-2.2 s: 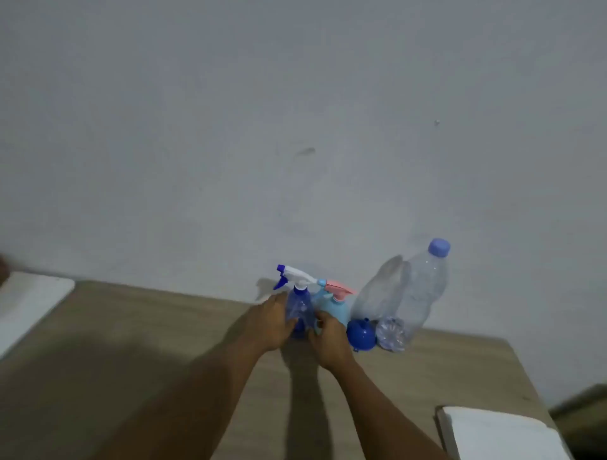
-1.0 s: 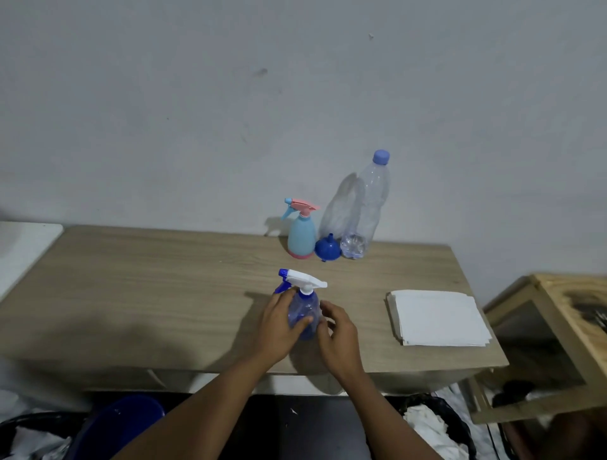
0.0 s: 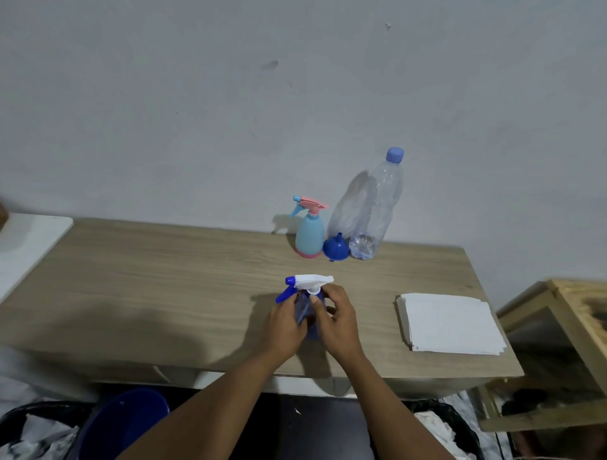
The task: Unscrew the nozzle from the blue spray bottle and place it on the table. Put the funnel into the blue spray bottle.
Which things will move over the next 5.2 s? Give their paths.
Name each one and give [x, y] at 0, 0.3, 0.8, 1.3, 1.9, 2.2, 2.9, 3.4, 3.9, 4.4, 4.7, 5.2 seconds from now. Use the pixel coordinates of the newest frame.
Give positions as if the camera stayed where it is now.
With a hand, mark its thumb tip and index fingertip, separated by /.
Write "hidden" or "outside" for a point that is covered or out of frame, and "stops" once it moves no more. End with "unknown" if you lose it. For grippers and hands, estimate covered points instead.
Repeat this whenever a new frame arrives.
translucent blue spray bottle: [307, 315] [308, 315] [309, 315] [307, 313] [308, 312] [309, 312] [310, 314] [309, 308] [309, 302] [309, 304] [309, 305] [309, 312]
white and blue spray nozzle: [307, 284] [308, 283] [307, 283] [305, 282] [328, 247] [352, 207] [352, 295] [344, 301] stops
blue funnel: [337, 248] [337, 248] [337, 248] [337, 248] [337, 248] [337, 248] [337, 248] [337, 248] [333, 243] [322, 276] [320, 274] [347, 288]
left hand: [305, 314]/[307, 302] [305, 312]/[307, 306] [304, 316]/[306, 305] [304, 313]/[306, 304] [315, 314]/[304, 291] [314, 314]/[303, 293] [315, 321]/[306, 293] [314, 316]/[304, 289] [318, 312]/[305, 285] [315, 315]/[306, 285] [315, 315]/[306, 286] [314, 316]/[306, 290]
right hand: [312, 298]/[313, 286] [311, 297]/[313, 287] [304, 299]/[318, 284] [306, 295]/[308, 285] [325, 257]/[330, 247] [352, 220]/[357, 214] [359, 299]/[367, 311] [357, 276]/[368, 273] [332, 244]/[341, 232] [321, 274]/[331, 258] [317, 281]/[327, 261] [337, 294]/[357, 276]

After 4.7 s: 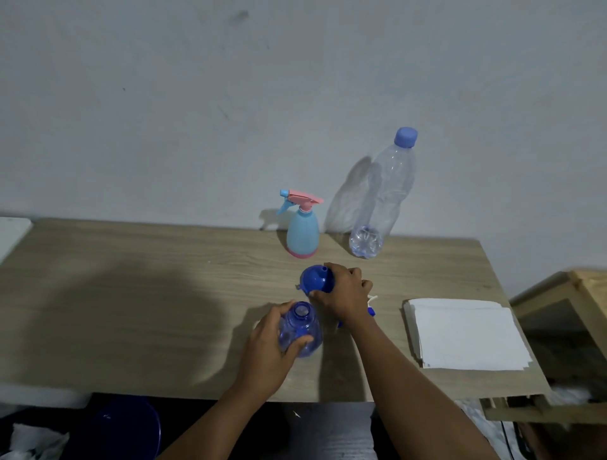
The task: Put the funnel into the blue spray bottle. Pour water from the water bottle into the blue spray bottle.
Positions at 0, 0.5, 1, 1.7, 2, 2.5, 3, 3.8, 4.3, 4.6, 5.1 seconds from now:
blue funnel: [316, 280] [347, 312] [328, 321] [295, 297] [299, 306] [303, 302] stops
clear plastic water bottle: [384, 195] [384, 195] [384, 195] [384, 195] [384, 195] [384, 195] [384, 195] [427, 271] [421, 302] [432, 307] [427, 311]
light blue bottle cap: [406, 138] [406, 138] [406, 138] [406, 138] [406, 138] [406, 138] [406, 138] [467, 194] [452, 238] [477, 247] [494, 262]
left hand: [309, 338]/[297, 305] [307, 340]/[297, 309] [302, 341]/[301, 316] [312, 337]/[292, 310] [310, 345]/[294, 308] [384, 368]/[366, 349] [412, 163]/[365, 147] [476, 239]/[431, 203] [468, 285]/[420, 243] [489, 295]/[437, 251] [473, 301]/[434, 260]
right hand: [312, 291]/[323, 264] [334, 319]/[359, 295] [297, 330]/[327, 289] [263, 322]/[299, 255] [296, 287]/[327, 251] [408, 304]/[412, 294] [431, 185]/[426, 170] [481, 270]/[476, 229] [472, 306]/[463, 267] [500, 286]/[485, 261] [464, 267]/[485, 254]

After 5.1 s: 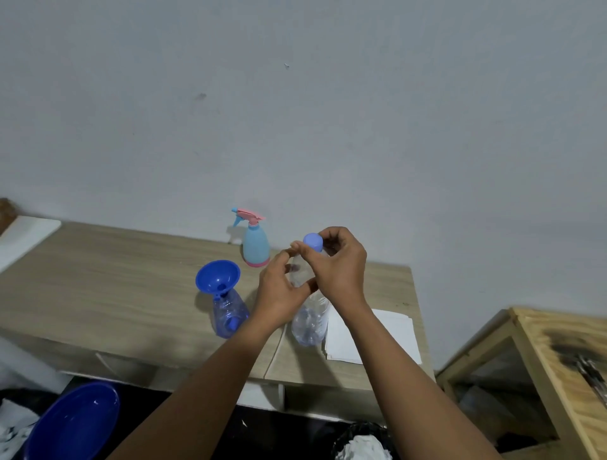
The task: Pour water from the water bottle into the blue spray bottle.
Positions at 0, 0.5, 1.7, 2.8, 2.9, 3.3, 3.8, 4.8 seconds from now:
clear plastic water bottle: [310, 296] [310, 296] [302, 289] [303, 283] [303, 284] [299, 281] [261, 301] [295, 316]
light blue bottle cap: [313, 242] [312, 241] [341, 275] [326, 288] hidden hidden hidden hidden
left hand: [320, 278]/[301, 250] [324, 277]/[303, 247] [314, 273]/[290, 242] [314, 272]/[293, 245] [314, 274]/[291, 245] [310, 267]/[284, 233] [222, 304]/[202, 261] [223, 299]/[213, 264]
right hand: [296, 244]/[315, 239] [302, 245]/[313, 237] [334, 276]/[338, 268] [317, 298]/[326, 271] [294, 303]/[316, 268] [292, 282]/[315, 253] [246, 296]/[272, 251] [260, 304]/[253, 260]

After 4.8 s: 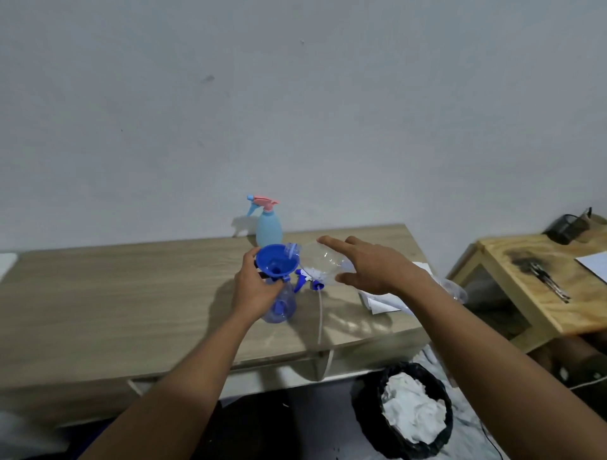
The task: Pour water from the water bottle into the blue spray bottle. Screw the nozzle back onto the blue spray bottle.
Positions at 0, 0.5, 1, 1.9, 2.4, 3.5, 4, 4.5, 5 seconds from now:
translucent blue spray bottle: [279, 303] [279, 303] [280, 303] [280, 303] [280, 302] [280, 305] [277, 306] [255, 295] [256, 296]
blue funnel: [276, 261] [276, 261] [276, 262] [277, 261] [277, 262] [277, 262] [273, 260] [294, 292] [285, 309]
clear plastic water bottle: [375, 272] [379, 270] [382, 268] [373, 276] [358, 267] [356, 258] stops
left hand: [289, 280]/[266, 250] [290, 278]/[266, 250] [290, 279]/[265, 250] [292, 280]/[265, 250] [290, 280]/[266, 251] [275, 291]/[275, 287] [278, 289]/[268, 281] [257, 287]/[246, 274] [258, 286]/[247, 272]
right hand: [337, 272]/[320, 233] [339, 269]/[317, 234] [340, 264]/[314, 232] [342, 276]/[328, 235] [351, 259]/[375, 230] [266, 287]/[293, 242] [258, 275]/[288, 231] [280, 307]/[301, 281] [278, 325]/[289, 292]

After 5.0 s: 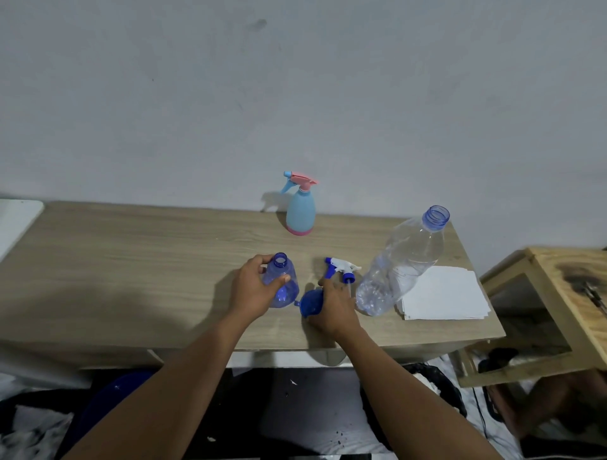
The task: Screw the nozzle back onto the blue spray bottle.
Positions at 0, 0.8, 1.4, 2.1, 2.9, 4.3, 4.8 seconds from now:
white and blue spray nozzle: [341, 267] [327, 265] [320, 227] [305, 164] [289, 245] [293, 253] [292, 252]
left hand: [287, 277]/[277, 261] [288, 277]/[277, 260] [287, 279]/[278, 261] [295, 285]/[282, 266] [285, 287]/[283, 272] [277, 287]/[280, 273] [284, 287]/[281, 273]
right hand: [304, 319]/[318, 284] [334, 280]/[336, 274] [330, 241]/[331, 232] [308, 194]/[315, 180] [292, 270]/[296, 261] [276, 273]/[291, 263] [282, 274]/[286, 259]

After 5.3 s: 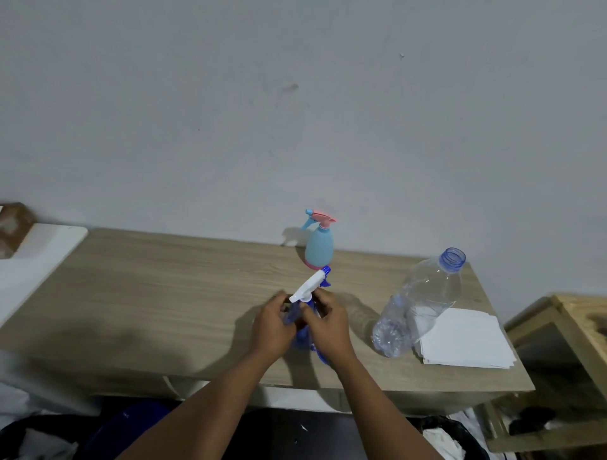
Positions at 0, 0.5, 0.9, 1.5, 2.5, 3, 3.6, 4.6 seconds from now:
translucent blue spray bottle: [303, 324] [300, 325] [301, 324] [292, 323] [344, 372] [364, 395] [367, 391] [274, 242]
white and blue spray nozzle: [311, 285] [309, 284] [310, 284] [307, 282] [319, 289] [328, 313] [346, 304] [267, 206]
left hand: [301, 315]/[297, 303] [298, 316]/[299, 300] [300, 314]/[300, 301] [299, 332]/[283, 300] [277, 363]/[244, 324] [277, 363]/[245, 324] [277, 362]/[245, 324] [277, 361]/[246, 310]
right hand: [299, 305]/[298, 297] [298, 308]/[298, 298] [297, 304]/[298, 296] [294, 296]/[317, 275] [320, 278]/[315, 309] [329, 293]/[329, 332] [342, 290]/[352, 306] [274, 212]/[276, 214]

